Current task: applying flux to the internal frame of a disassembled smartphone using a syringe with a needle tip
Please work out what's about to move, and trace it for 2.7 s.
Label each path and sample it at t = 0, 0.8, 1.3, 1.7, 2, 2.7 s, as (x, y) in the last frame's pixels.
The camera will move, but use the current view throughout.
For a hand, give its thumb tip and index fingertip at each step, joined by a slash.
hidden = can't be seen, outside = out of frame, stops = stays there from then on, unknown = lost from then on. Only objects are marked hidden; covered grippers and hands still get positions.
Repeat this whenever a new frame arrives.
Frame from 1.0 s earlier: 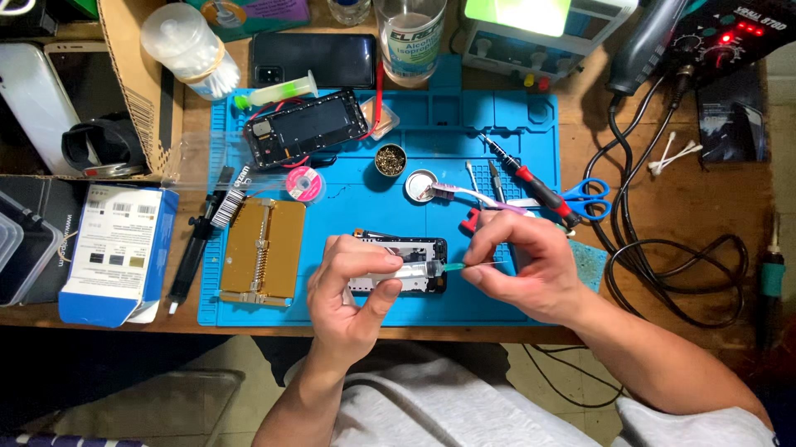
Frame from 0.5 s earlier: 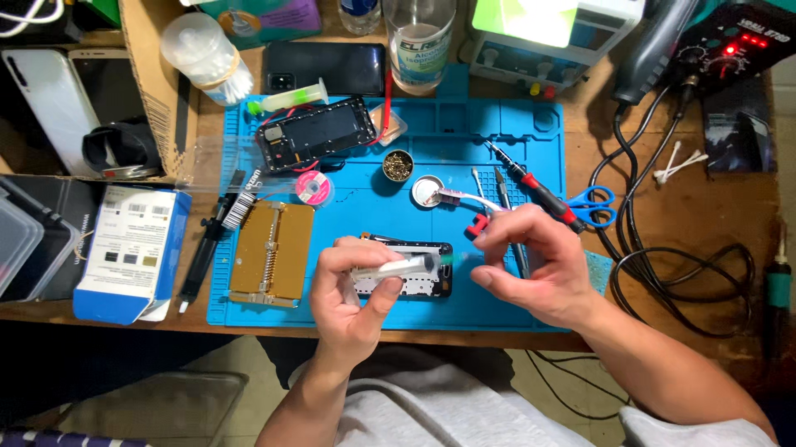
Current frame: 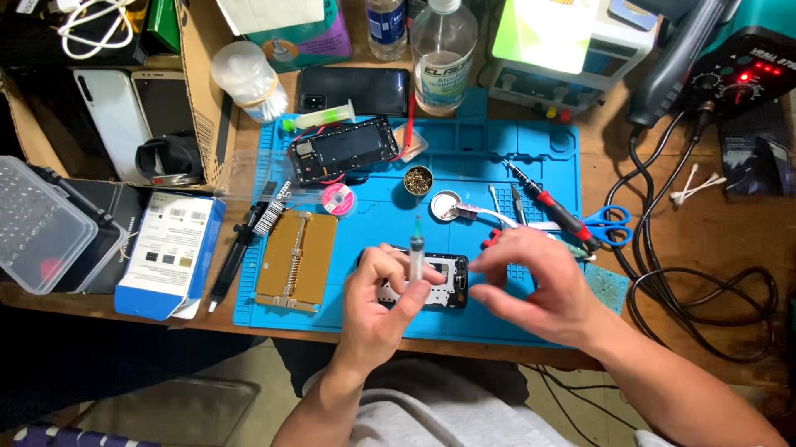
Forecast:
clear syringe with green needle tip: (417, 263) (445, 267) (452, 265) (436, 288) (434, 292) (440, 297)
left hand: (426, 282)/(400, 290) (459, 329)/(454, 291) (467, 327)/(460, 283) (439, 301)/(444, 278) (437, 300)/(436, 283) (443, 312)/(437, 290)
right hand: (470, 291)/(473, 269) (449, 300)/(462, 265) (464, 283)/(478, 268) (456, 305)/(460, 286) (454, 300)/(477, 281) (451, 302)/(463, 277)

